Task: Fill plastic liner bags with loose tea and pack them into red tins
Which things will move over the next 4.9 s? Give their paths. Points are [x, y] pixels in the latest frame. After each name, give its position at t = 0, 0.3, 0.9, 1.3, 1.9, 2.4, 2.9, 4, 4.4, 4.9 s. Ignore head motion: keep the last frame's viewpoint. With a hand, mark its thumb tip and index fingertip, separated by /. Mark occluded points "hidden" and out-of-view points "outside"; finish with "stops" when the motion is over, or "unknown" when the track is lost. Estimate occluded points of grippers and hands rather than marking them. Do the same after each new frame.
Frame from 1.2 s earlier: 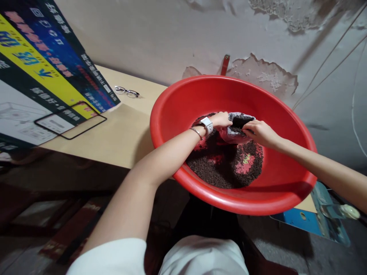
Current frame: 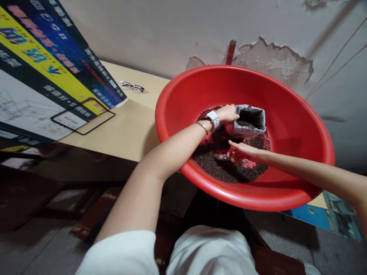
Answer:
red square tea tin: [245, 128] [246, 129] [246, 119] [243, 118] [243, 128] stops
right hand: [228, 142]/[229, 157] [231, 144]/[231, 141] [259, 144]/[259, 129] [253, 110]/[250, 123] [222, 153]/[230, 160] [221, 162]/[222, 165] [192, 145]/[186, 144] unknown

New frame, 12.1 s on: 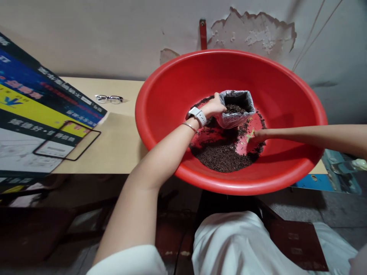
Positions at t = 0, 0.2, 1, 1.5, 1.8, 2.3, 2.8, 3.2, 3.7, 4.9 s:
right hand: [243, 143]/[243, 140] [246, 150]/[248, 152] [213, 149]/[209, 156] [209, 162]/[204, 159] unknown

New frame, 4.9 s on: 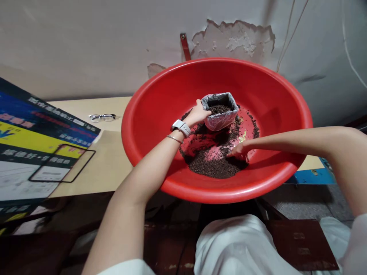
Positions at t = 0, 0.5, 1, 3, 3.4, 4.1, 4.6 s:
left hand: [209, 114]/[204, 104] [209, 114]/[204, 105] [209, 114]/[204, 105] [208, 106]/[196, 97] [209, 113]/[205, 98] stops

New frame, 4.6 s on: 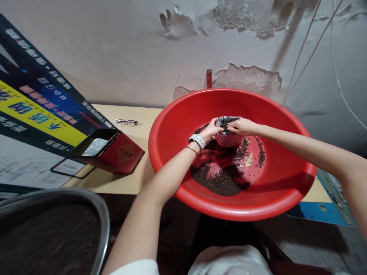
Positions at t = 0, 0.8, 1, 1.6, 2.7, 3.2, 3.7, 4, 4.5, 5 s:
red square tea tin: [228, 136] [228, 134] [229, 136] [230, 136] [364, 191] [318, 180] [328, 182] [338, 187] [327, 183] [327, 183]
clear plastic liner bag: [228, 128] [229, 127] [230, 127] [231, 127] outside [324, 171] [334, 169] [350, 172] [343, 170] [349, 165]
left hand: [222, 131]/[220, 119] [221, 130]/[220, 115] [223, 123]/[227, 118] [222, 128]/[222, 132] [360, 169]/[353, 169] unknown
right hand: [228, 128]/[227, 131] [239, 125]/[238, 124] [240, 124]/[241, 128] [239, 125]/[241, 123] outside [348, 175]/[342, 181] unknown

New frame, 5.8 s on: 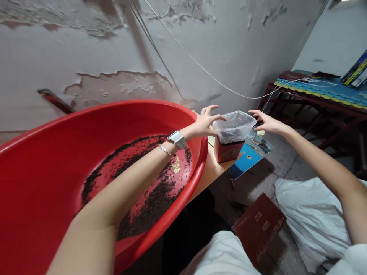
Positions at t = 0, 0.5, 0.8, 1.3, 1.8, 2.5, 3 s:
clear plastic liner bag: [233, 127] [233, 126] [234, 126] [234, 127] [234, 126] [233, 133] [228, 134]
left hand: [216, 135]/[223, 121] [215, 123]/[216, 126] [218, 128]/[219, 119] [209, 117]/[218, 114] [220, 114]/[221, 118] [232, 131]/[231, 136] [219, 127]/[220, 126]
right hand: [254, 130]/[248, 114] [243, 121]/[250, 128] [242, 119]/[244, 118] [253, 125]/[250, 115] [235, 116]/[239, 116] [231, 134]/[226, 124] [230, 129]/[231, 129]

